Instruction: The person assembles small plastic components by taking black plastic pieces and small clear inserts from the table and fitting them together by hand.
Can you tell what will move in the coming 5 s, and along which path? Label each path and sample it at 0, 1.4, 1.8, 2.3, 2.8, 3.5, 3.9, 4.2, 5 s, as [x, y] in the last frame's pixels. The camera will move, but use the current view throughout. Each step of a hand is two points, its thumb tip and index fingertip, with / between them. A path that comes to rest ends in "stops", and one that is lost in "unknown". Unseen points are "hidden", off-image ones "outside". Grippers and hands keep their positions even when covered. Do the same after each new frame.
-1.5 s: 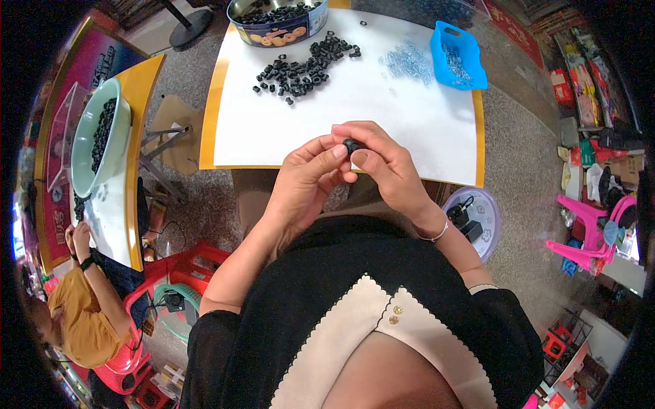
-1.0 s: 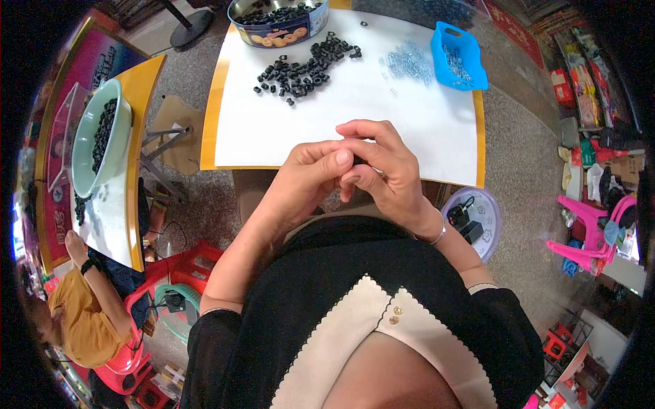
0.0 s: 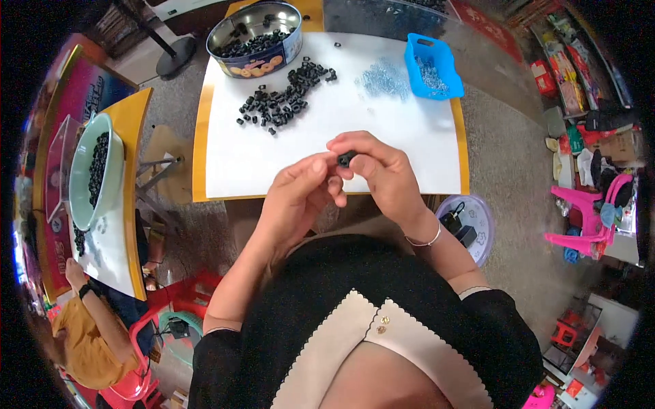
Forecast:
left hand: [318, 160]/[343, 157] [335, 163]/[341, 158] [342, 169]/[341, 155] [333, 156]/[347, 158] [336, 155]/[348, 175] [319, 142]/[349, 162] [297, 147]/[322, 152] [276, 130]/[294, 134] [230, 44]/[214, 51]
right hand: [351, 157]/[333, 145] [348, 159]/[352, 155] [348, 166]/[359, 163] [347, 168]/[346, 153] [347, 168]/[329, 159] [344, 166]/[335, 148] [397, 38]/[396, 26] outside [252, 45]/[244, 50]

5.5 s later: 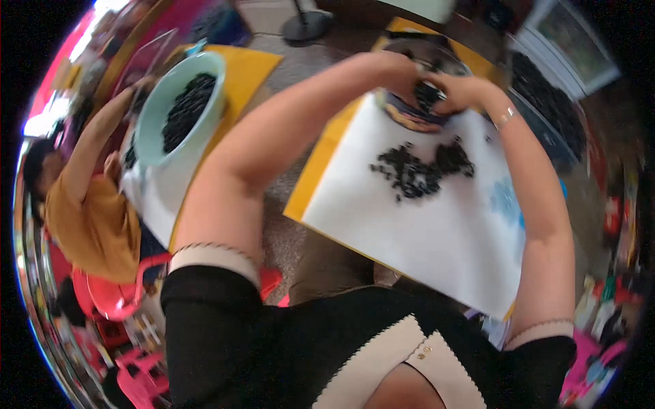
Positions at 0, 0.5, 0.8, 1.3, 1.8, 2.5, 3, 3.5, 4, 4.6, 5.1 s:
handful of black plastic rings: [428, 95] [425, 82] [439, 90] [445, 59] [493, 118] [467, 128] [461, 137] [463, 147] stops
left hand: [411, 112]/[405, 89] [415, 86]/[416, 72] [438, 60]/[422, 61] [440, 47]/[429, 49] [491, 100]/[480, 97] [462, 132]/[453, 120] [455, 126]/[445, 120] [461, 123]/[458, 122] [428, 147]/[452, 144] [424, 139]/[452, 136] [401, 144]/[432, 143]
right hand: [437, 115]/[422, 80] [424, 95]/[412, 60] [427, 85]/[421, 58] [431, 70]/[432, 50] [476, 124]/[482, 100] [453, 131]/[456, 117] [460, 139]/[454, 121] [485, 146]/[476, 129] [468, 181]/[465, 175] [444, 199]/[449, 190] [438, 208]/[441, 197]

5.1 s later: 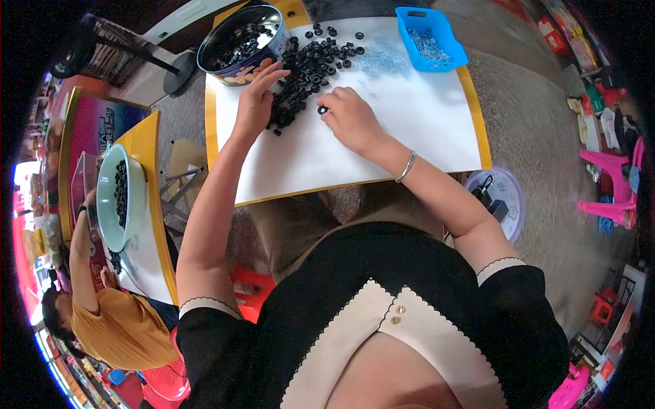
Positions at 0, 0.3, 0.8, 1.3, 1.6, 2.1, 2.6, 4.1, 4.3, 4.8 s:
black plastic ring: [322, 109] [334, 108] [350, 108] [323, 95] hidden hidden hidden hidden hidden hidden
handful of small black plastic pieces: [289, 100] [289, 100] [289, 100] [289, 100] [289, 100] [288, 88] [296, 80] [252, 93] [254, 95] [215, 117]
left hand: [266, 94]/[287, 74] [275, 89]/[295, 73] [279, 89]/[294, 73] [283, 89]/[293, 73] [256, 115]/[242, 104] [306, 99]/[284, 83] [314, 90]/[301, 79] [252, 72]/[257, 71] [244, 78]/[250, 76] [201, 101]/[214, 96]
right hand: [327, 114]/[322, 105] [337, 113]/[333, 103] [352, 113]/[351, 103] [334, 107]/[331, 97] [314, 121]/[316, 106] [311, 103]/[306, 93] [332, 95]/[329, 87] [319, 101]/[317, 96] [307, 96]/[304, 93] [296, 92]/[292, 89]

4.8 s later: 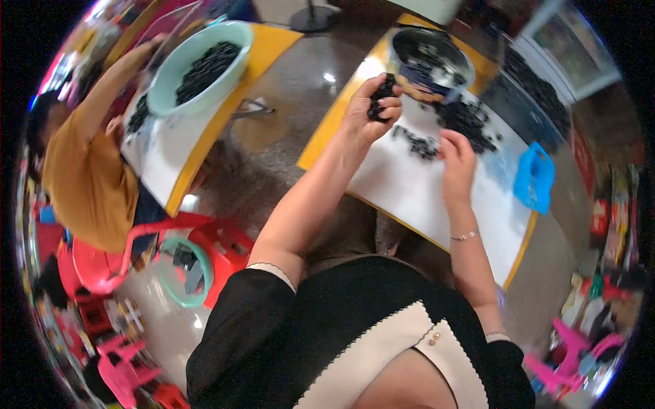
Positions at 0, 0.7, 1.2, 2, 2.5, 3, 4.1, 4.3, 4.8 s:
handful of small black plastic pieces: [381, 98] [166, 133] [134, 132] [151, 107] hidden hidden hidden hidden hidden
handful of small black plastic pieces: [420, 146] [420, 146] [420, 146] [420, 146] [420, 146] [420, 146] [425, 142] [424, 138] [399, 103]
left hand: [378, 74]/[386, 80] [157, 118]/[166, 115] [126, 124]/[131, 125] [140, 94]/[144, 93] [114, 125]/[114, 127] [129, 163]/[130, 159] [423, 148]/[419, 137] [424, 140]/[419, 130] [394, 83]/[400, 89]
right hand: [443, 140]/[439, 134] [385, 146]/[381, 140] [365, 148]/[361, 145] [391, 165]/[388, 161] [417, 169]/[416, 165] [437, 157]/[438, 149] [452, 166]/[453, 160] [455, 171]/[456, 166] [450, 175]/[451, 171]

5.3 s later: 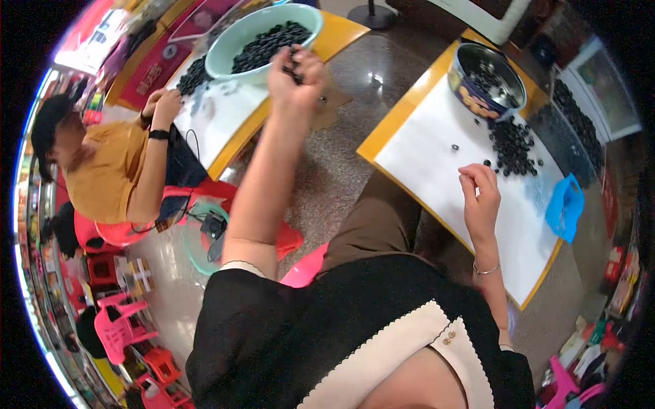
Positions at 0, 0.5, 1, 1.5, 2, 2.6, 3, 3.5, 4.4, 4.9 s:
handful of small black plastic pieces: [294, 67] [184, 82] hidden hidden hidden hidden hidden hidden hidden hidden
black plastic ring: hidden hidden hidden hidden hidden hidden hidden [508, 172] [501, 176] [489, 189]
left hand: [285, 48]/[295, 48] [172, 80]/[173, 82] [173, 70]/[175, 72] [171, 75]/[170, 65] [455, 153]/[456, 148] [479, 159]/[491, 152] [481, 168]/[494, 165] [481, 202]/[486, 197] [493, 174]/[499, 170] [484, 181]/[487, 183]
right hand: [465, 177]/[464, 173] [452, 183]/[451, 178] [440, 187]/[438, 182] [455, 201]/[455, 197] [496, 190]/[498, 184] [520, 217]/[522, 213] [520, 216]/[522, 213] [513, 202]/[514, 202] [512, 213]/[515, 211] [518, 214]/[523, 208]

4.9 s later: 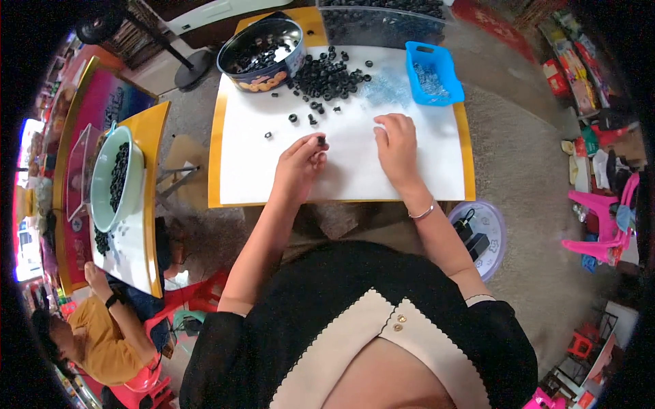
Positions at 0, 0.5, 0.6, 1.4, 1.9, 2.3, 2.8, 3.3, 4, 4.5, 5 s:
black plastic ring: [321, 141] [332, 160] [334, 158] [322, 160] [324, 158] [323, 157] [321, 167] [313, 162] stops
small black plastic piece: [313, 123] [313, 123] [313, 123] [313, 123] [313, 123] [313, 123] [313, 123] [313, 123] [313, 125] [323, 137] [322, 158]
small clear plastic insert: hidden hidden hidden hidden [371, 133] [328, 157] hidden hidden hidden hidden hidden
left hand: [312, 140]/[322, 136] [321, 153]/[336, 152] [323, 154]/[337, 153] [320, 162]/[323, 156] [321, 160]/[326, 153] [318, 158]/[326, 151] [317, 167]/[327, 161] [307, 161]/[319, 154] [305, 160]/[317, 153] [305, 157]/[316, 150] [308, 161]/[317, 153]
right hand: [379, 130]/[378, 122] [342, 161]/[338, 152] [344, 161]/[339, 153] [383, 142]/[384, 136] [374, 132]/[376, 129] [333, 154]/[336, 151] [327, 157]/[329, 159] [321, 111]/[326, 107] [316, 128]/[318, 125] [327, 139]/[322, 130] [324, 164]/[325, 155]

